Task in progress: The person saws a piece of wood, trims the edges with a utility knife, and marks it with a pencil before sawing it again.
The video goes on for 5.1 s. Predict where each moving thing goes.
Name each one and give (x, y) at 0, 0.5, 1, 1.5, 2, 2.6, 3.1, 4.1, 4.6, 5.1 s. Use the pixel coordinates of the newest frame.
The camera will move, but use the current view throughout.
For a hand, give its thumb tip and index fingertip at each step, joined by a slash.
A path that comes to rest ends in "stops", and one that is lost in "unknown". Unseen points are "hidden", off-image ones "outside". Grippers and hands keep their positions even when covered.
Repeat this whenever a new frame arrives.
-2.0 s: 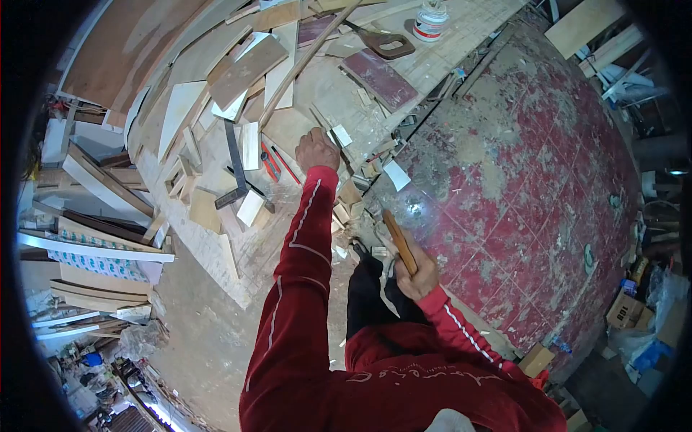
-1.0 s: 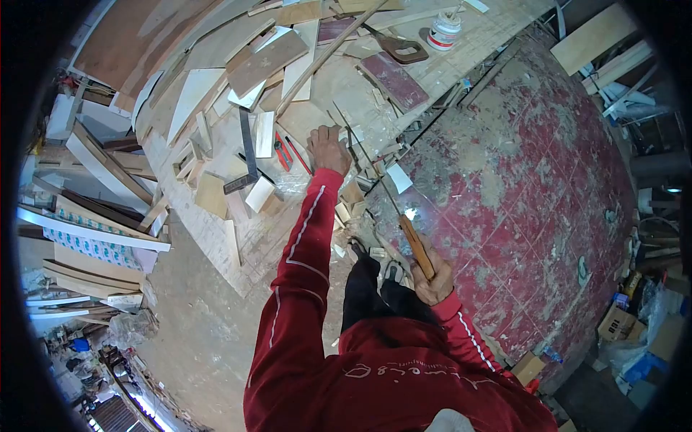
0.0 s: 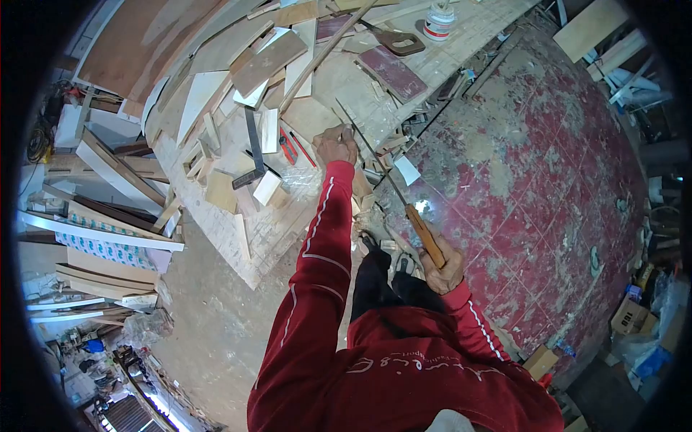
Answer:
hand saw with orange wooden handle: (408, 206) (400, 199) (396, 194) (389, 188) (393, 197) (403, 189) (400, 202) (386, 183) (392, 198) (383, 182)
right hand: (427, 250)/(428, 222) (419, 248)/(418, 217) (416, 239)/(419, 209) (406, 237)/(407, 206) (408, 243)/(412, 212) (421, 235)/(425, 205) (418, 249)/(419, 220) (407, 233)/(406, 203) (408, 241)/(409, 209) (399, 235)/(405, 201)

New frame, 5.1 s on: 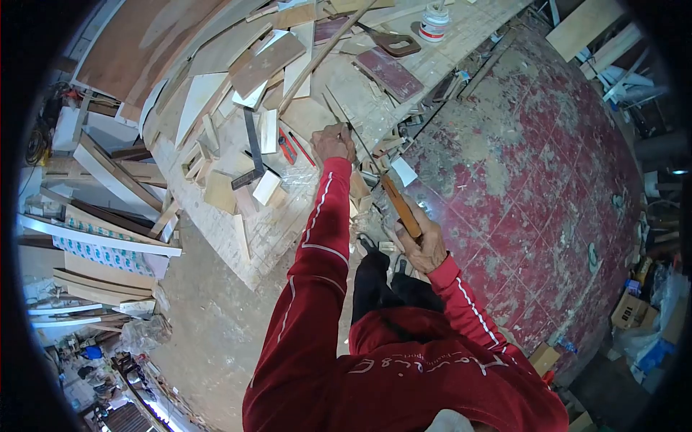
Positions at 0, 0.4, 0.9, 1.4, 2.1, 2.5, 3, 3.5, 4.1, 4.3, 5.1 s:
hand saw with orange wooden handle: (384, 177) (384, 176) (385, 175) (394, 182) (387, 228) (420, 207) (402, 186) (400, 186) (402, 192) (403, 195) (398, 189)
small white-faced wood piece: (342, 133) (341, 130) (340, 126) (339, 123) (333, 127) (343, 122) (339, 123) (345, 122) stops
left hand: (346, 128)/(343, 129) (344, 140)/(341, 129) (340, 137)/(339, 127) (340, 132)/(330, 119) (371, 147)/(381, 137) (353, 100)/(338, 101) (341, 130)/(325, 119) (335, 115)/(331, 121) stops
right hand: (400, 229)/(405, 195) (401, 218)/(405, 189) (400, 220)/(404, 193) (410, 228)/(416, 199) (434, 249)/(416, 229) (440, 255)/(436, 229) (422, 230)/(424, 202) (419, 229)/(422, 201) (421, 233)/(423, 208) (421, 236)/(425, 212) (414, 229)/(418, 204)

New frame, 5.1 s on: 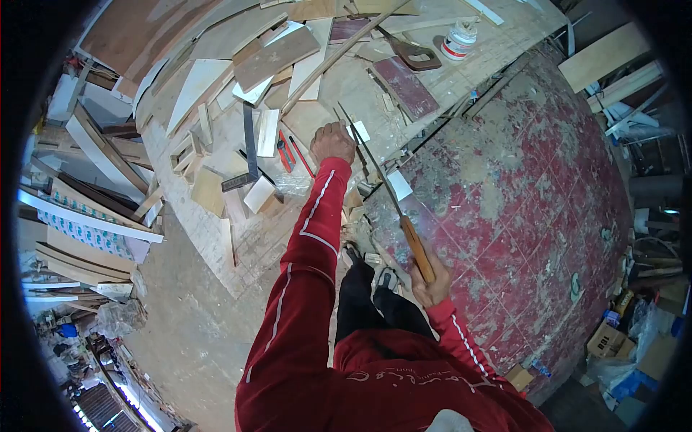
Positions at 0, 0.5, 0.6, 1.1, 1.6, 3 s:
hand saw with orange wooden handle: (402, 217) (382, 184) (382, 185) (394, 207) (381, 176) (393, 202)
right hand: (413, 261)/(421, 236) (396, 233)/(403, 202) (398, 235)/(404, 203) (400, 252)/(408, 223) (391, 220)/(398, 188) (407, 247)/(411, 220)

